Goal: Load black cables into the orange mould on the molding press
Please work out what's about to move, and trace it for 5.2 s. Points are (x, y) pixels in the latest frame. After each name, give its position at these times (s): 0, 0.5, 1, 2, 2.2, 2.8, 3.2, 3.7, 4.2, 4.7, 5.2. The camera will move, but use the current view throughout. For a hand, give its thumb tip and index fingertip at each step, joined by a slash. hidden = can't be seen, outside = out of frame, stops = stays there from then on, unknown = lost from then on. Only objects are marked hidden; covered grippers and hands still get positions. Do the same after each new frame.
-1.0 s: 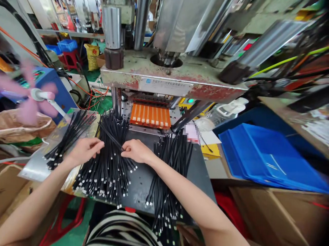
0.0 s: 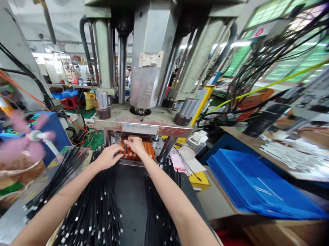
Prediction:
black cable with metal plug: hidden hidden hidden hidden (119, 172) (140, 154) (134, 142) (135, 148) (127, 151) (129, 150) (131, 148)
black cable with metal plug: hidden hidden hidden hidden (146, 172) (144, 154) (138, 141) (140, 148) (131, 149) (133, 149) (134, 148)
left hand: (122, 153)/(124, 150) (126, 160)/(130, 150) (130, 135)/(131, 134) (116, 157)/(115, 160) (125, 156)/(124, 158) (148, 138)/(146, 143) (137, 140)/(138, 134) (133, 152)/(137, 148) (134, 138)/(136, 136) (136, 143)/(138, 139) unknown
right hand: (125, 141)/(127, 144) (128, 140)/(127, 140) (130, 148)/(133, 147) (160, 169)/(161, 173) (146, 171)/(146, 172) (137, 163)/(137, 165) (134, 142)/(133, 145) (137, 142)/(134, 140) (131, 147)/(130, 147) (129, 159)/(128, 153) (139, 148)/(136, 146)

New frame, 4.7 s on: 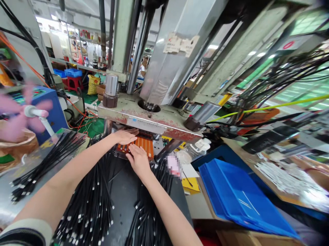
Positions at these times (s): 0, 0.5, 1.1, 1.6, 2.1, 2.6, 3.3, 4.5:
pair of black cables: hidden hidden hidden (148, 164) (148, 156) (152, 146) (145, 145) (142, 143)
right hand: (127, 153)/(126, 147) (139, 144)/(136, 141) (164, 175)/(163, 179) (144, 175)/(137, 172) (141, 166)/(137, 170) (140, 144)/(142, 150) (146, 141)/(144, 141) (144, 139)/(146, 141)

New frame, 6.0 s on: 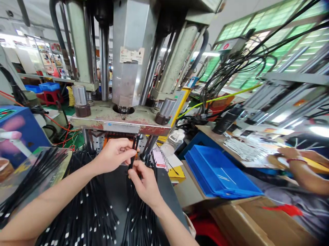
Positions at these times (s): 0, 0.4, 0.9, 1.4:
pair of black cables: (132, 159) (138, 144) (134, 142) (136, 147)
left hand: (135, 151)/(136, 156) (142, 142)/(145, 138) (131, 166)/(136, 156) (135, 152)/(136, 146)
right hand: (130, 170)/(128, 171) (133, 150)/(134, 153) (134, 148)/(132, 146) (137, 144)/(135, 143)

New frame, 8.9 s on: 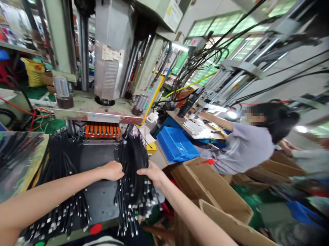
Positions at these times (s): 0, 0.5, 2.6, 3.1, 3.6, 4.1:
large bundle of black cables: (139, 167) (128, 167) (130, 163) stops
small bunch of black cables: hidden hidden hidden hidden (101, 127) (114, 123)
left hand: (122, 173)/(118, 178) (118, 184)/(116, 187) unknown
right hand: (139, 172)/(139, 164) (130, 169)/(132, 161) unknown

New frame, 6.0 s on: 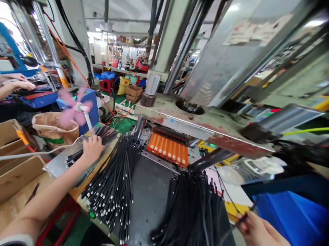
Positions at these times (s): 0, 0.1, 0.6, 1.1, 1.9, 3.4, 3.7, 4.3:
black cable with metal plug: hidden (243, 212) (175, 184) (169, 179) (161, 142) (154, 139) (154, 139) hidden
black cable with metal plug: hidden hidden hidden (153, 156) (172, 133) (158, 141) (158, 141) hidden
black cable with metal plug: hidden hidden hidden hidden hidden hidden (136, 158) (171, 170)
left hand: (106, 145)/(102, 141) (118, 144)/(113, 143) (123, 142)/(121, 144) (168, 145)/(165, 145) (194, 127)/(189, 125) (147, 144)/(145, 143) (142, 143)/(140, 145) (194, 150)/(186, 150)

